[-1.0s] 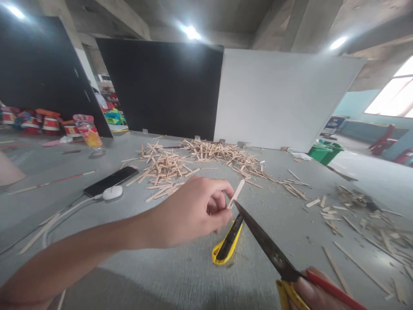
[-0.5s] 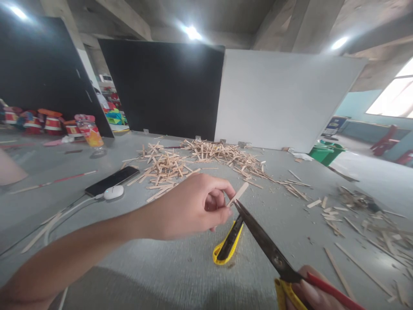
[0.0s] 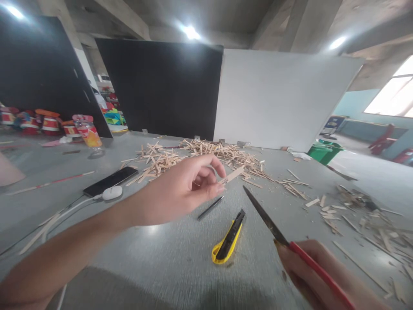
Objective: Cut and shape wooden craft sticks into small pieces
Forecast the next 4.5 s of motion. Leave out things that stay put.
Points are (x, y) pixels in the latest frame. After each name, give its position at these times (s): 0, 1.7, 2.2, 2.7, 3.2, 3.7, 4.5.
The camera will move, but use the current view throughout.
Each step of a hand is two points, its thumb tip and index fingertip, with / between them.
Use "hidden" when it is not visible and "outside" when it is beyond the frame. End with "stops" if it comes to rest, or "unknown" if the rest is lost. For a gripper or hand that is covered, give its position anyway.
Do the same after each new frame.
notched wooden craft stick: (223, 181) (236, 206) (236, 206) (239, 207) (230, 212) (234, 217) (233, 221)
yellow and black utility knife: (229, 239) (289, 227) (277, 234) (268, 239) (261, 243) (261, 245) (260, 247)
left hand: (228, 188)/(227, 185) (248, 212)/(244, 220) (248, 216)/(249, 210) (251, 223)/(243, 222) (236, 219)/(234, 213) (238, 226)/(237, 218) (234, 225)/(232, 229)

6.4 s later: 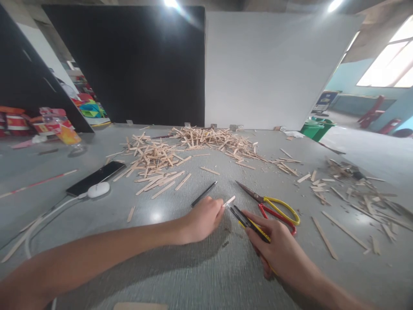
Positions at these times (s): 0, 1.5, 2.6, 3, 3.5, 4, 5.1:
notched wooden craft stick: (225, 205) (228, 204) (224, 181) (230, 180) (226, 180) (243, 224) (223, 199)
yellow and black utility knife: (254, 229) (252, 226) (261, 214) (260, 222) (269, 221) (285, 225) (254, 219)
left hand: (229, 215)/(221, 216) (229, 218)/(222, 218) (226, 186)/(227, 194) (230, 189)/(234, 187) (225, 189)/(224, 197) (231, 221)/(237, 235) (231, 204)/(229, 201)
right hand: (246, 229)/(242, 212) (247, 229)/(237, 214) (252, 217)/(249, 197) (250, 225)/(245, 205) (261, 224)/(254, 205) (264, 224)/(265, 234) (251, 219)/(243, 205)

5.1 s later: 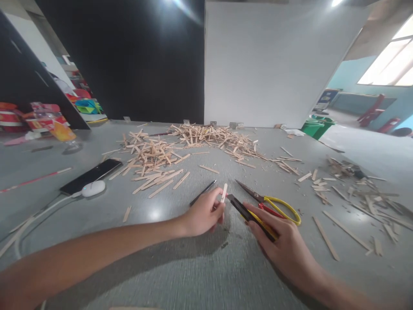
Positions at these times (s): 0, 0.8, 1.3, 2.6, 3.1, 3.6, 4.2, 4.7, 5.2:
notched wooden craft stick: (223, 199) (225, 198) (225, 199) (225, 201) (226, 194) (229, 193) (254, 234) (250, 240) (249, 238)
yellow and black utility knife: (254, 220) (253, 219) (253, 219) (253, 226) (257, 226) (261, 223) (291, 224) (286, 228) (286, 228)
left hand: (231, 204)/(229, 201) (229, 206)/(228, 206) (228, 207)/(227, 207) (229, 211)/(232, 206) (234, 200)/(234, 195) (237, 200)/(239, 192) (249, 236)/(257, 236) (245, 247)/(252, 250) (236, 248)/(241, 250)
right hand: (251, 220)/(243, 205) (251, 221)/(242, 207) (252, 221)/(242, 207) (249, 225)/(239, 211) (251, 226)/(242, 207) (254, 224)/(247, 206) (257, 214)/(261, 217) (255, 219)/(259, 220) (255, 219)/(258, 220)

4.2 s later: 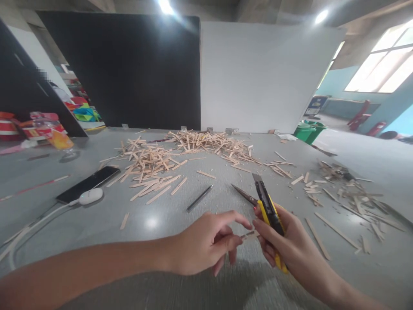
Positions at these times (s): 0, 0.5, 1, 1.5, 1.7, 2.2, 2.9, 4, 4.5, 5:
notched wooden craft stick: (248, 235) (245, 241) (244, 240) (249, 232) (248, 240) (235, 218) (224, 204) (223, 201) (228, 207) (244, 236)
yellow and black utility knife: (271, 220) (268, 223) (268, 224) (280, 220) (280, 221) (255, 229) (253, 262) stops
left hand: (244, 237)/(251, 237) (240, 248)/(246, 251) (232, 250)/(237, 251) (239, 216)/(242, 236) (252, 234)/(250, 257) (247, 227)/(238, 219) (238, 215)/(228, 203) (234, 210)/(230, 227) (228, 207)/(229, 235) (253, 236)/(240, 272)
right hand: (250, 216)/(255, 219) (248, 221)/(253, 223) (249, 221)/(252, 222) (256, 219)/(261, 219) (255, 220)/(262, 221) (236, 230)/(241, 234) (270, 215)/(266, 220) (269, 215)/(268, 218) (264, 223)/(257, 215) (261, 245)/(256, 233)

